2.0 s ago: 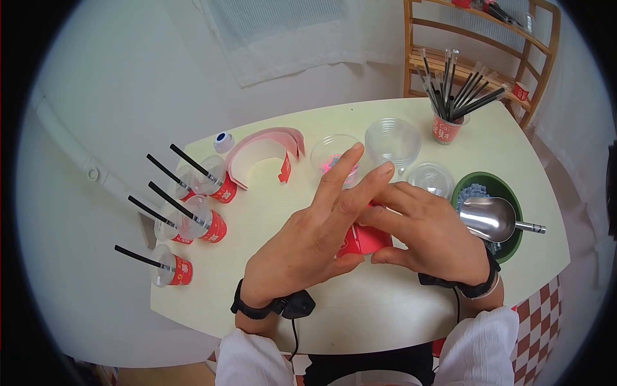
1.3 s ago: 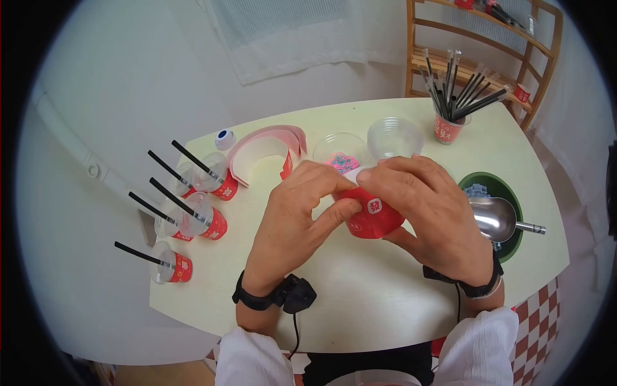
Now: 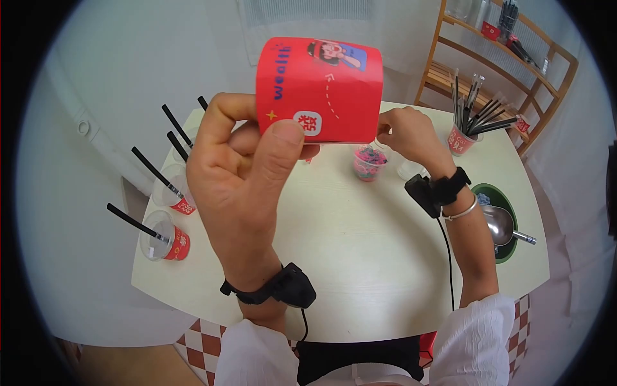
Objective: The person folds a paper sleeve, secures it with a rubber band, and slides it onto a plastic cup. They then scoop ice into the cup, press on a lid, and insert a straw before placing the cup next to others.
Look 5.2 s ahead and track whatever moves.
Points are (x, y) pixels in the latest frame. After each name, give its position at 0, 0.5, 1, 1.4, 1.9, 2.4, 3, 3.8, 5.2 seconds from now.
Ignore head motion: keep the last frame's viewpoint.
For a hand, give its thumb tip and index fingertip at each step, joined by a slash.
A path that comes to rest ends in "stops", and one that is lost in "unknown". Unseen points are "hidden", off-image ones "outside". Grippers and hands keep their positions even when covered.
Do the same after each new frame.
red printed paper sleeve: (320, 91) (398, 117) (387, 99) (407, 122) (398, 125) (408, 136) (435, 168) (422, 187) (409, 204)
thin pink rubber band: hidden (428, 157) (425, 161) (416, 159) (409, 176) (365, 148) hidden hidden hidden
left hand: (287, 118)/(278, 88) (410, 159)/(403, 136) (388, 146)/(386, 140) (357, 117)/(356, 127) (354, 118)/(352, 120) (388, 135)/(381, 134) (376, 125)/(360, 127) (384, 168)/(390, 161) (381, 169)/(390, 169)
right hand: (385, 136)/(385, 136) (432, 149)/(437, 147) (439, 172)/(438, 172) (468, 176)/(439, 169) (473, 197)/(425, 143) (485, 183)/(429, 129) (479, 143)/(475, 112) (447, 215)/(426, 175) (432, 240)/(416, 186)

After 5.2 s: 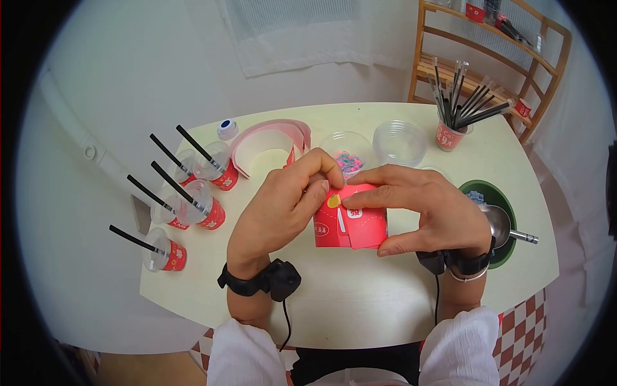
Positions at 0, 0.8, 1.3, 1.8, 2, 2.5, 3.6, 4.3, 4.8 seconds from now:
red printed paper sleeve: (351, 218) (353, 207) (352, 134) (339, 118) (337, 118) (311, 106) (335, 140) (370, 161) (368, 161)
thin pink rubber band: hidden hidden (335, 158) (333, 161) (335, 161) (332, 156) (396, 138) (370, 180) (350, 198)
left hand: (321, 184)/(332, 183) (333, 183)/(337, 174) (336, 151)/(323, 148) (319, 143)/(312, 127) (325, 149)/(319, 134) (303, 135)/(296, 129) (277, 142)/(294, 126) (334, 172)/(340, 146) (393, 223)/(321, 98)
right hand: (380, 255)/(353, 200) (375, 236)/(350, 176) (355, 185)/(354, 160) (351, 171)/(357, 162) (348, 170)/(357, 161) (379, 180)/(366, 175) (436, 135)/(376, 113) (415, 175)/(376, 103) (370, 201)/(397, 108)

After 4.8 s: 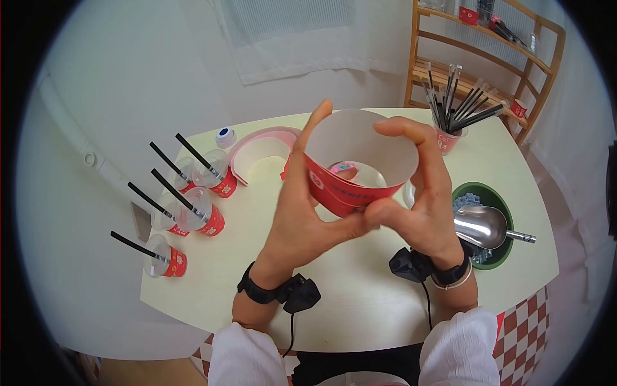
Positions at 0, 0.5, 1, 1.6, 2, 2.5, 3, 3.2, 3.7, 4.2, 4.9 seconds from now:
red printed paper sleeve: (359, 166) (324, 154) (324, 151) (338, 159) (345, 179) (343, 179) (359, 216) (345, 231) (415, 242) (432, 222) (435, 225)
thin pink rubber band: (342, 202) (316, 178) (316, 171) (339, 167) (349, 181) (348, 183) hidden hidden hidden hidden hidden
clear plastic cup: hidden (392, 148) (391, 138) (383, 134) (375, 172) (374, 172) (371, 195) (349, 198) (421, 221) (436, 211) (438, 214)
metal ice scoop: (483, 226) (483, 226) (483, 226) (483, 226) (483, 226) (483, 226) (483, 226) (484, 228) (510, 215) (508, 205) (505, 211)
left hand: (384, 225)/(314, 107) (354, 197)/(292, 108) (349, 187)/(289, 112) (356, 197)/(317, 117) (371, 218)/(322, 118) (377, 220)/(319, 128) (378, 274)/(340, 136) (312, 270)/(340, 142) (414, 248)/(420, 186) (443, 216)/(432, 199) (445, 220)/(436, 201)
right hand: (361, 205)/(386, 115) (394, 165)/(401, 163) (400, 143)/(401, 144) (442, 159)/(444, 142) (444, 221)/(400, 92) (415, 210)/(393, 94) (499, 208)/(505, 170) (524, 240)/(523, 229) (531, 218)/(531, 215) (526, 193)/(522, 193) (525, 205)/(518, 195)

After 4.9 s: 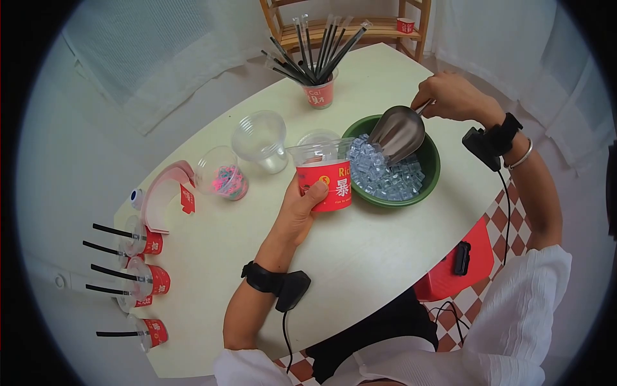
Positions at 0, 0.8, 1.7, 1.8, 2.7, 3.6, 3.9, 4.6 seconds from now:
metal ice scoop: (397, 133) (393, 147) (404, 153) (404, 153) (399, 151) (391, 157) (392, 162) (387, 167)
scoopful of ice cubes: hidden (378, 172) (375, 171) (374, 171) (370, 172) (368, 175) (371, 181) (368, 180)
right hand: (432, 113)/(418, 107) (428, 125)/(413, 118) (438, 148)/(427, 139) (438, 148)/(427, 142) (433, 142)/(423, 136) (425, 147)/(412, 141) stops

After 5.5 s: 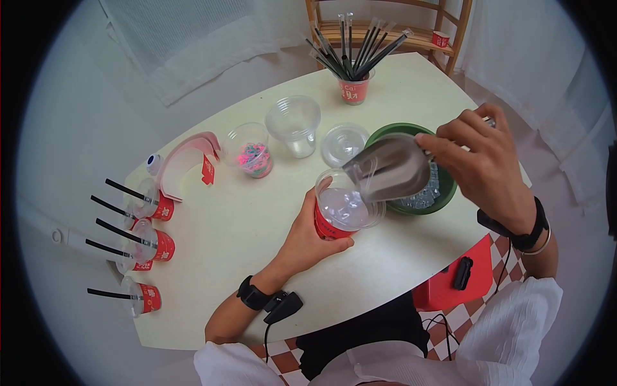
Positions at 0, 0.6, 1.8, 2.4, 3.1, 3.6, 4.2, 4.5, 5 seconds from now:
red printed paper sleeve: (335, 220) (313, 235) (269, 251) (272, 249) (274, 250) (279, 246) (281, 239) (280, 242) (276, 257)
clear plastic cup: (345, 205) (315, 233) (267, 238) (271, 236) (273, 237) (280, 240) (283, 239) (282, 241) (278, 246)
metal ice scoop: (390, 168) (412, 163) (399, 150) stops
clear plastic lid: (345, 145) (345, 145) (345, 145) (345, 143) (349, 130) (343, 150) (305, 234) (307, 234) (303, 231)
scoopful of ice cubes: (351, 202) (311, 232) (267, 247) (271, 245) (273, 247) (276, 247) hidden hidden hidden
left hand: (351, 243)/(328, 182) (324, 269)/(302, 202) (269, 275)/(273, 214) (274, 273)/(276, 215) (277, 275)/(276, 214) (293, 279)/(271, 214) (299, 275)/(255, 209) (301, 276)/(241, 210) (293, 276)/(253, 210)
right hand: (442, 151)/(431, 140) (447, 159)/(442, 150) (381, 205)/(374, 203) (351, 170)/(344, 165) (350, 152)/(352, 150) (355, 149)/(348, 152) (316, 214)/(311, 223) (314, 216)/(311, 225) (309, 216)/(307, 197)

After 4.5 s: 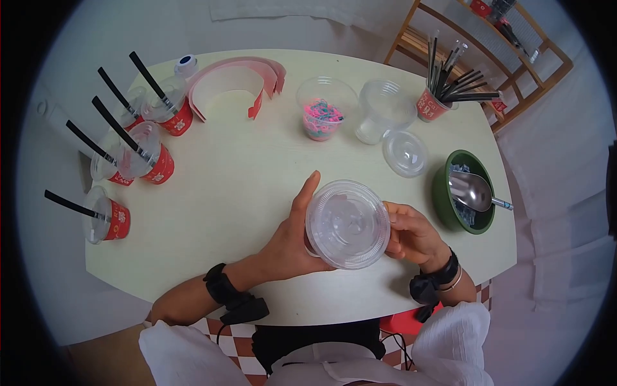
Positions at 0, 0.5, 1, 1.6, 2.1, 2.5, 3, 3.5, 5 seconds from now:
red printed paper sleeve: (339, 227) (333, 243) (338, 249) (363, 242) (363, 236) (362, 233) (355, 240) (360, 241) (330, 224)
clear plastic cup: (342, 227) (342, 232) (342, 234) (367, 226) (365, 221) (364, 219) (357, 228) (361, 229) (340, 206)
clear plastic lid: (348, 224) (352, 221) (349, 202) (376, 182) (368, 180) (367, 179) (359, 190) (362, 192) (347, 187)
left hand: (340, 269)/(312, 173) (346, 271)/(323, 178) (345, 251)/(316, 173) (343, 277)/(328, 164) (343, 273)/(329, 164) (343, 270)/(333, 167) (343, 276)/(337, 172) (346, 272)/(339, 177) (329, 243)/(338, 180)
right hand: (388, 215)/(378, 222) (400, 217)/(395, 194) (348, 290)/(365, 223) (368, 267)/(420, 178) (369, 265)/(414, 172) (367, 262)/(409, 170) (366, 265)/(391, 182) (369, 263)/(397, 185) (508, 63)/(507, 60)

